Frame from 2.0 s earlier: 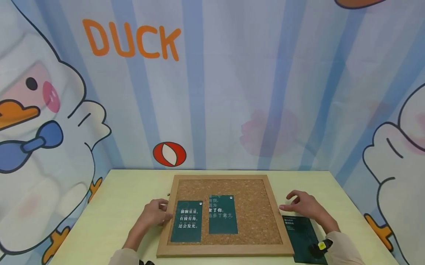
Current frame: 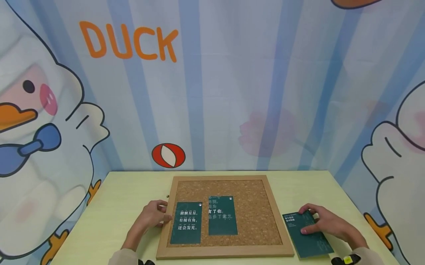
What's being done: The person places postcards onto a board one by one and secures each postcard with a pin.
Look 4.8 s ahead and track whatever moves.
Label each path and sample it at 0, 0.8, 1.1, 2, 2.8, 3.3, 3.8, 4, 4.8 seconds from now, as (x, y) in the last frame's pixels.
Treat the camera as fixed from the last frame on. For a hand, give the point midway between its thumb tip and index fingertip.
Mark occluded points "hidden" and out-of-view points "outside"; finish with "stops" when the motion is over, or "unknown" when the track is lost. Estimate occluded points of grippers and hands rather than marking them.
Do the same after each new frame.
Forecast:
dark green postcard with small white text: (307, 234) (299, 216) (285, 208) (252, 202) (252, 205) stops
left hand: (172, 205) (172, 205) (172, 205) (172, 205) (172, 205) (172, 205) (172, 205) (172, 205) (167, 192)
right hand: (293, 214) (287, 196) (275, 189) (246, 185) (246, 191) stops

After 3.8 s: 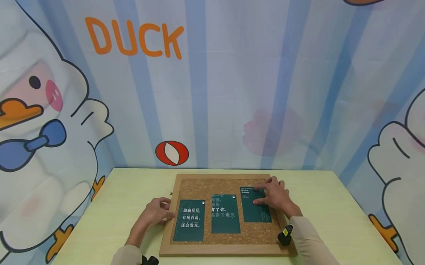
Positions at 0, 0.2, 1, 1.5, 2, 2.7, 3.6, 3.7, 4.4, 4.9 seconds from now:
small metal pushpin: (171, 193) (171, 193) (171, 193) (171, 193) (170, 194) (189, 181) (236, 186) (239, 186) (262, 189) (261, 189)
left hand: (175, 203) (175, 203) (170, 190) (174, 190) (174, 190) (192, 178) (235, 181) (239, 182) (258, 184) (258, 184)
right hand: (250, 190) (250, 190) (251, 190) (251, 190) (260, 186) (261, 195) stops

